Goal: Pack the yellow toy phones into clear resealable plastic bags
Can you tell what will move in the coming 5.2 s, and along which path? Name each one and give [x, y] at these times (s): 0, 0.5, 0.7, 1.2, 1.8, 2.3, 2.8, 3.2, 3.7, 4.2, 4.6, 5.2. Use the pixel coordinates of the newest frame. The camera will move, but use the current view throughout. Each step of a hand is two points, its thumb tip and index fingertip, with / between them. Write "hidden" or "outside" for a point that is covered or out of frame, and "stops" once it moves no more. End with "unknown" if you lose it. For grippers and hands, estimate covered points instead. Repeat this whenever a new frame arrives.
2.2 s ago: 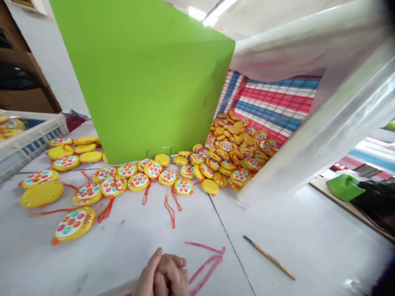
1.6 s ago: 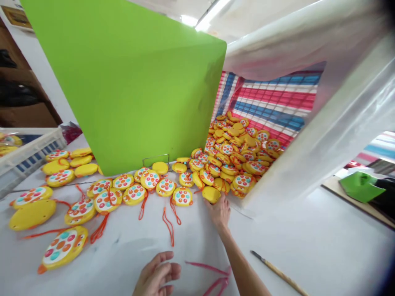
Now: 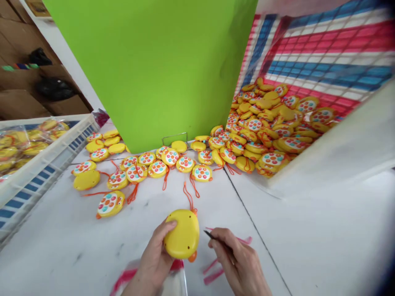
yellow toy phone: [182, 234] [172, 237] [169, 238] [169, 238] [165, 238] [165, 241] [164, 242] [165, 250] [168, 249] [157, 250] [162, 253] [152, 261]
craft knife with wooden handle: [225, 249] [215, 256] [214, 254] [213, 253] [211, 258] [213, 263] [215, 253] [204, 249] [206, 247] [288, 238] [294, 245] [294, 245]
left hand: [177, 222]/[178, 217] [170, 223]/[171, 219] [169, 224]/[169, 219] [167, 223]/[168, 218] [165, 223]/[165, 219] [164, 224]/[164, 221] [173, 233]/[173, 220] [182, 249]/[178, 229] [182, 249]/[180, 227] [172, 235]/[175, 223] [166, 228]/[171, 222] [106, 241]/[113, 233]
right hand: [215, 242]/[210, 240] [200, 246]/[199, 259] [200, 247]/[198, 259] [201, 244]/[196, 258] [198, 249]/[193, 264] [197, 252]/[194, 266] [202, 243]/[200, 257] [188, 237]/[185, 249] [188, 234]/[185, 247] [272, 230]/[274, 222] [217, 261]/[213, 263] [179, 267]/[181, 242]

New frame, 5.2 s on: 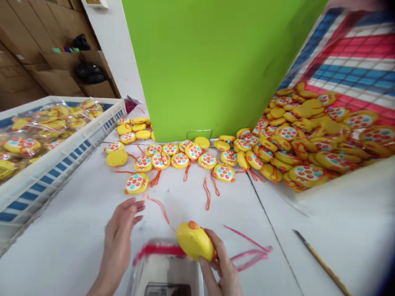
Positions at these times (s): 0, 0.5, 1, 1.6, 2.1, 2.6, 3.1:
yellow toy phone: [195, 241] [193, 249] [197, 263] [176, 258] [168, 277] outside outside
clear resealable plastic bag: [168, 274] [168, 274] [170, 295] outside outside outside outside
left hand: [142, 214]/[144, 209] [174, 289]/[178, 285] [170, 279]/[176, 272] [168, 294]/[175, 293] [143, 264]/[147, 271] [154, 271]/[161, 279] [159, 278]/[167, 286]
right hand: [205, 254]/[205, 232] [203, 259]/[201, 239] [209, 265]/[209, 247] [188, 271]/[189, 244] [184, 283]/[178, 253] [168, 275]/[161, 283] [176, 260]/[170, 269]

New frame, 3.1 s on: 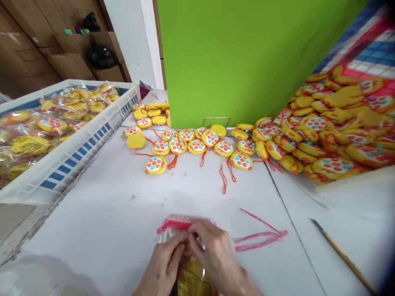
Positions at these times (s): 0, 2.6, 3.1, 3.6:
yellow toy phone: [241, 161] [241, 161] [242, 160] [237, 198]
right hand: [200, 230]/[195, 237] [264, 223]/[254, 219] [253, 173]/[248, 155] [249, 205]/[242, 185]

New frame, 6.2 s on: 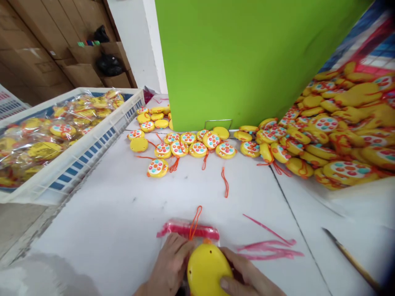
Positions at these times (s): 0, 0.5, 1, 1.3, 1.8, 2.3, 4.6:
yellow toy phone: hidden [193, 238] [194, 253] [193, 288] [194, 291] [199, 284] hidden
yellow toy phone: [225, 150] [225, 150] [225, 150] [225, 150] [225, 150] [225, 150] [210, 176]
clear resealable plastic bag: [186, 261] [193, 273] [190, 273] [192, 272] [192, 276] [193, 274] hidden
pink adhesive backing strip: hidden hidden hidden hidden [187, 234] [274, 239] hidden
orange lanyard loop: [225, 183] [225, 183] [225, 183] [225, 183] [225, 183] [225, 183] [239, 215]
left hand: [194, 255]/[199, 248] [187, 258]/[191, 264] [180, 231]/[181, 241] [179, 237]/[184, 239] [184, 245]/[191, 250] [179, 240]/[180, 249] [191, 193]/[191, 192]

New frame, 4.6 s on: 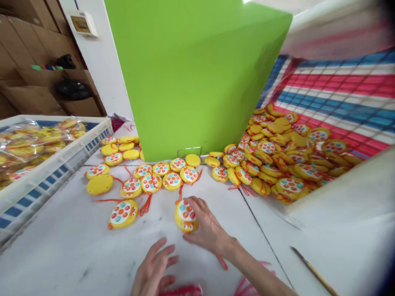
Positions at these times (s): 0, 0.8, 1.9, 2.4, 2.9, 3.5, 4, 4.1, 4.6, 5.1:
yellow toy phone: [186, 215] outside [205, 285] outside outside [200, 264] outside outside outside outside
clear resealable plastic bag: [180, 291] [180, 291] [180, 291] [180, 291] [180, 291] [180, 291] [180, 291] [180, 291] outside outside
left hand: [164, 251]/[166, 243] outside/[175, 267] outside/[178, 285] outside outside outside unknown
right hand: [188, 236]/[184, 200] [189, 284]/[186, 268] outside/[191, 257] outside/[203, 291] outside [212, 252]/[205, 243] outside outside outside outside

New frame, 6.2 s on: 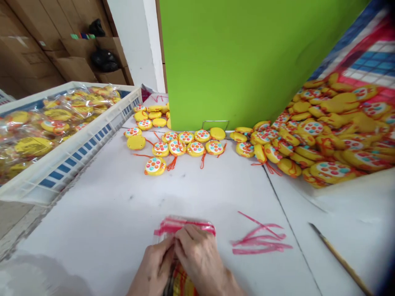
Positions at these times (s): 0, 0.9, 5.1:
yellow toy phone: [185, 282] [194, 289] hidden
clear resealable plastic bag: [183, 267] [193, 275] hidden
pink adhesive backing strip: [182, 230] [265, 233] hidden
left hand: [178, 245]/[186, 251] [173, 243]/[174, 252] unknown
right hand: [185, 237]/[181, 247] [281, 245]/[274, 227] unknown

